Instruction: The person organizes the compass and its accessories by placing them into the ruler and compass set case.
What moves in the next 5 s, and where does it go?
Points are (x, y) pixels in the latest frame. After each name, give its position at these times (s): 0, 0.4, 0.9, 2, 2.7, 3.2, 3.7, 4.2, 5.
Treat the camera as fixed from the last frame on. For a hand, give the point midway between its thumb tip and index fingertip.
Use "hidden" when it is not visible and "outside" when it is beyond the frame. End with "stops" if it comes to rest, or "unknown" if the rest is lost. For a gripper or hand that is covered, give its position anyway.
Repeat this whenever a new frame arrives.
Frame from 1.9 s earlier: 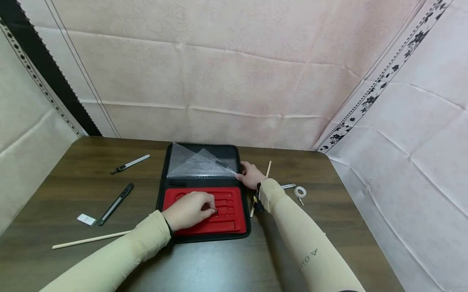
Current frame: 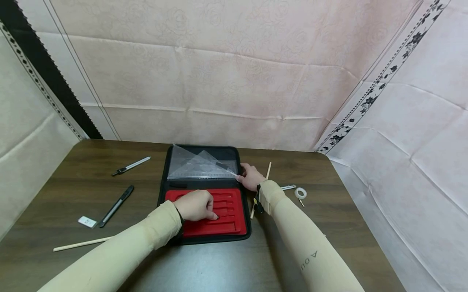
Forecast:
white eraser: (87, 221) (87, 221) (87, 221) hidden hidden hidden hidden hidden (183, 219)
left hand: (210, 217) (211, 217) (212, 216) (130, 210) (101, 219) (110, 214) (171, 217) (188, 220) (182, 220)

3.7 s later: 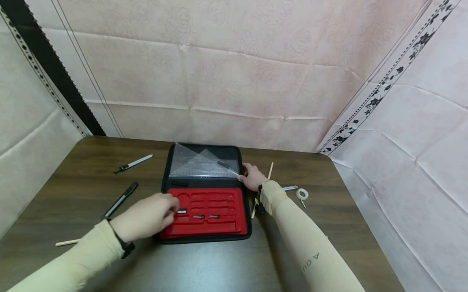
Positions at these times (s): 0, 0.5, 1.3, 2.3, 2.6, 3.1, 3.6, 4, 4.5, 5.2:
left hand: (172, 215) (189, 218) (183, 219) (180, 215) (179, 216) (175, 215) (174, 215) (168, 205) (139, 172) (124, 168)

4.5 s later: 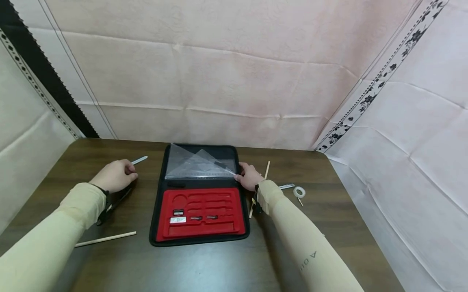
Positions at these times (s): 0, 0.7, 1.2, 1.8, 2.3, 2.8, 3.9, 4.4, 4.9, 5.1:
silver and black compass: (136, 162) (129, 166) (127, 168) (129, 172) (128, 170) (140, 157) (193, 182) (222, 199) stops
left hand: (134, 174) (119, 170) (116, 174) (118, 180) (118, 173) (133, 154) (196, 182) (222, 200) stops

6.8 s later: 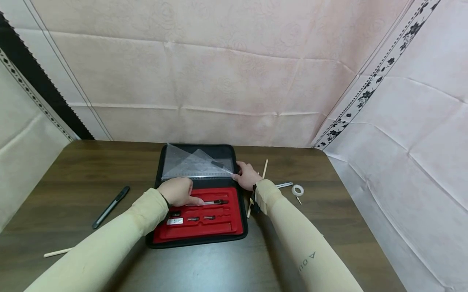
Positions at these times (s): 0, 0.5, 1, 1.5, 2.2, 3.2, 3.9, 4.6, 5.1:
black utility knife: (111, 208) (111, 208) (111, 208) (110, 208) (109, 208) (137, 190) (205, 189) (215, 197) (215, 198)
left hand: (193, 201) (196, 202) (196, 200) (143, 188) (113, 203) (142, 187) (202, 191) (211, 197) (209, 196)

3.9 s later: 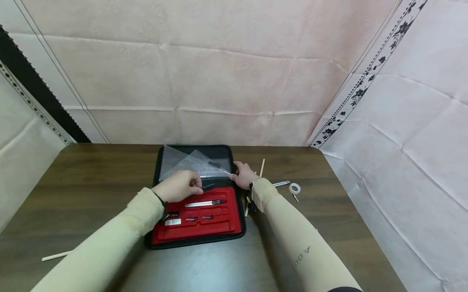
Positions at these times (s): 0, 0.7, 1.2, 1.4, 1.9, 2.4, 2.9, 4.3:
black utility knife: (202, 189) (212, 197) (212, 197) (210, 197) (206, 198) (219, 196) (220, 196) (204, 198)
left hand: (199, 191) (209, 197) (206, 196) (199, 196) (191, 198) (209, 196) (212, 195) (189, 197)
right hand: (230, 168) (230, 169) (230, 169) (230, 169) (231, 169) (230, 169) (230, 169) (218, 182)

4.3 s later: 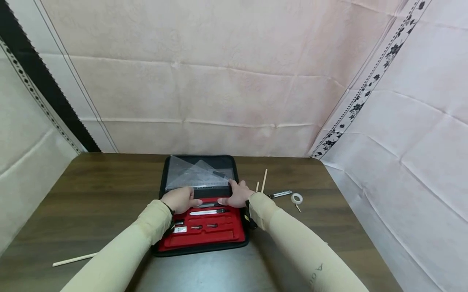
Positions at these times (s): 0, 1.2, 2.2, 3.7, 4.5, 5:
wooden pencil: (79, 259) (79, 259) (104, 251) (209, 243) (201, 250) (201, 251)
left hand: (195, 204) (185, 205) (101, 254) (208, 243) (174, 243) (168, 246)
right hand: (223, 189) (225, 199) (233, 196) (232, 199) stops

